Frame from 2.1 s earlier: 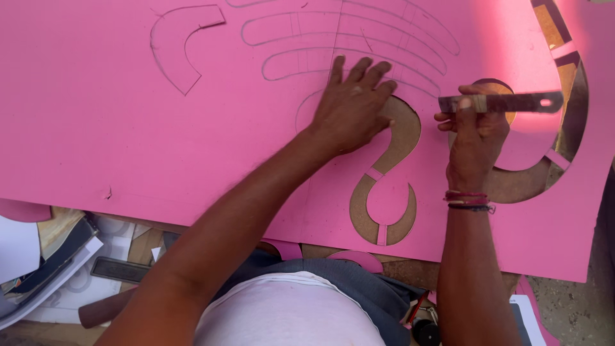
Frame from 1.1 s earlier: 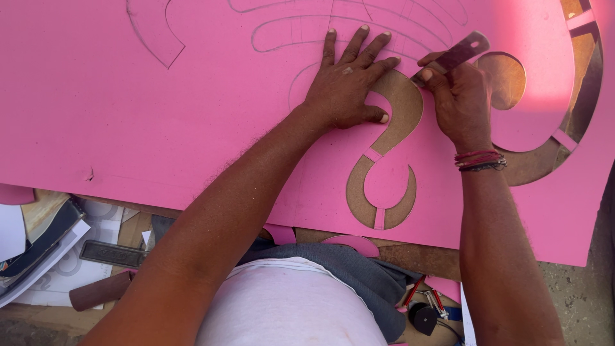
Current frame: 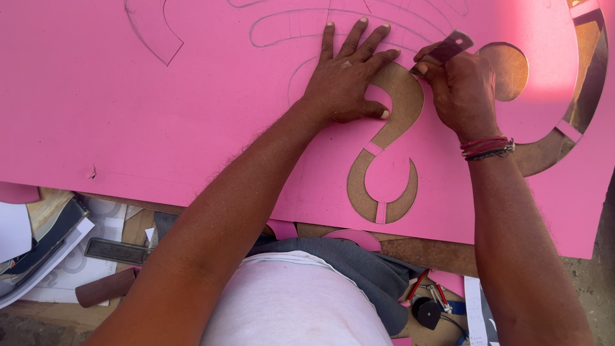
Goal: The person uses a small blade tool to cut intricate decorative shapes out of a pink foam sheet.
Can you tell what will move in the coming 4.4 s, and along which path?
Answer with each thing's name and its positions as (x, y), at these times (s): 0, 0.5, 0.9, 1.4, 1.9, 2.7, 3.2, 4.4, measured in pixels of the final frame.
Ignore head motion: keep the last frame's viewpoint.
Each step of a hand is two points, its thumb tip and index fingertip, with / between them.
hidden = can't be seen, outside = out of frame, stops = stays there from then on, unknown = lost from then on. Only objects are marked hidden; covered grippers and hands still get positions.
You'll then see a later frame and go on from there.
flat metal blade tool: (442, 53) (440, 58) (445, 59) (453, 60) (519, 165) (426, 59) (397, 53) (357, 57)
left hand: (385, 124)/(396, 52) (383, 126)/(395, 52) (382, 126)/(396, 51) (383, 125)/(396, 52) (403, 179)/(423, 128) (353, 132)/(352, 97) (356, 140)/(353, 93) (357, 139)/(353, 93)
right hand: (420, 59)/(417, 59) (424, 65)/(418, 67) (430, 65)/(420, 66) (433, 72)/(428, 77) (480, 152)/(484, 142) (396, 63)/(393, 62) (375, 64)/(373, 63) (369, 70)/(371, 66)

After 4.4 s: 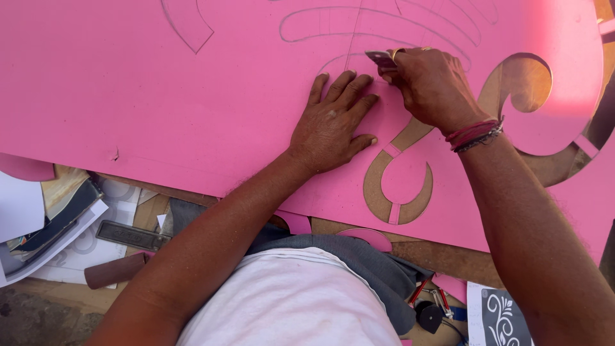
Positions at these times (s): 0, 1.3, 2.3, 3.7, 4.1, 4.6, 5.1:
flat metal blade tool: (381, 61) (504, 182) (480, 140) (481, 136) (477, 133) (465, 125) (458, 124)
left hand: (374, 142)/(374, 96) (374, 183)/(375, 148) (395, 132)/(421, 102) (397, 109)/(419, 105) (398, 125)/(420, 107) stops
right hand: (392, 74)/(394, 71) (471, 174)/(473, 166) (454, 128)/(460, 123) (464, 125)/(465, 125) (458, 123)/(457, 122) (443, 118)/(438, 117) (435, 120)/(431, 120)

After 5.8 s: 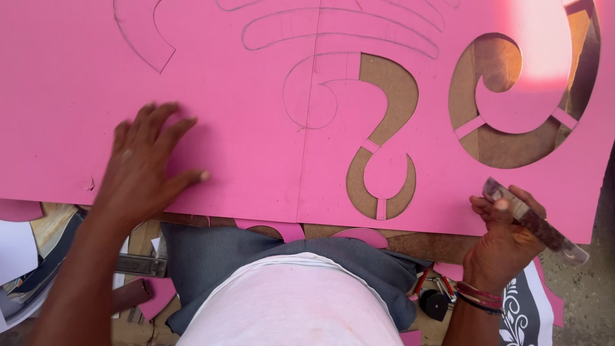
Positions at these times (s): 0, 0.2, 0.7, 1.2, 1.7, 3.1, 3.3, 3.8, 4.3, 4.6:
flat metal blade tool: (533, 221) (497, 205) (596, 155) (539, 155) (459, 78) (519, 71) (507, 70) (508, 64) (516, 55) (511, 53)
large pink foam sheet: (252, 68) (252, 68) (251, 62) (293, 69) (306, 79) (360, 79) stops
left hand: (208, 177)/(193, 119) (198, 225)/(193, 160) (185, 209)/(192, 193) (245, 224)/(251, 212) (311, 124)/(313, 88) unknown
right hand: (504, 195)/(512, 191) (465, 185)/(471, 172) (552, 127)/(561, 117) (518, 137)/(507, 128) (436, 75)/(434, 72) (493, 60)/(491, 61) (480, 62)/(479, 62) (477, 62)/(479, 59) (480, 54)/(496, 48) (475, 59)/(485, 53)

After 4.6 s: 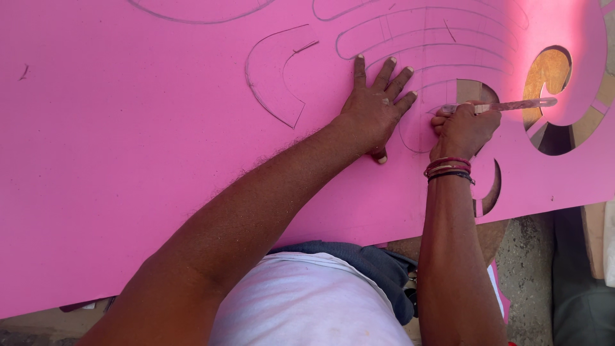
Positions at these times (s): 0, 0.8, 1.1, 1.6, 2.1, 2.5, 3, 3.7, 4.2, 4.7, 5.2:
flat metal blade tool: (499, 107) (488, 107) (486, 106) (482, 105) (503, 109) (505, 106) (500, 105) (485, 108) (525, 106) (517, 95) (515, 86)
right hand: (469, 106)/(477, 103) (457, 108)/(465, 102) (455, 107)/(466, 101) (454, 108)/(455, 104) (475, 101)/(474, 101) (474, 103)/(477, 100) (467, 103)/(475, 100) (456, 102)/(452, 105) (498, 98)/(498, 94) (491, 89)/(493, 85) (487, 84)/(490, 80)

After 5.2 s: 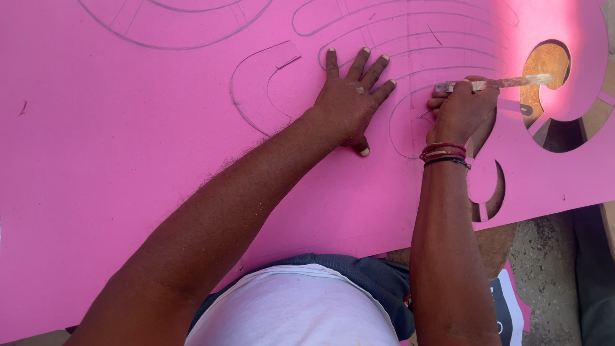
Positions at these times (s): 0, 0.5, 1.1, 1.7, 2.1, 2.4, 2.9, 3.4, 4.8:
flat metal blade tool: (493, 84) (486, 80) (473, 84) (459, 89) (456, 89) (458, 88) (455, 90) (447, 90) (425, 99)
right hand: (465, 84)/(468, 80) (461, 83)/(461, 81) (444, 88)/(447, 88) (430, 92)/(430, 91) (427, 92)/(429, 92) (427, 90)/(431, 91) (424, 93)/(425, 91) (418, 94)/(419, 93) (400, 109)/(398, 108)

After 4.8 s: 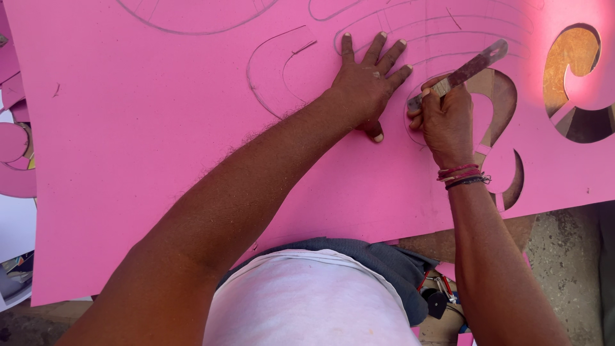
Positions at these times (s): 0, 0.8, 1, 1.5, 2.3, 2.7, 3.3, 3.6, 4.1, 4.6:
flat metal blade tool: (457, 77) (447, 86) (444, 91) (436, 98) (429, 122) (426, 124) (424, 134) (429, 139) (429, 151) (529, 74)
right hand: (429, 88)/(426, 87) (419, 99)/(417, 102) (418, 105)/(415, 107) (413, 115)/(411, 122) (415, 136)/(422, 146) (418, 140)/(420, 144) (427, 148)/(425, 144) (430, 151)/(425, 146) (437, 152)/(425, 146) (501, 65)/(490, 65)

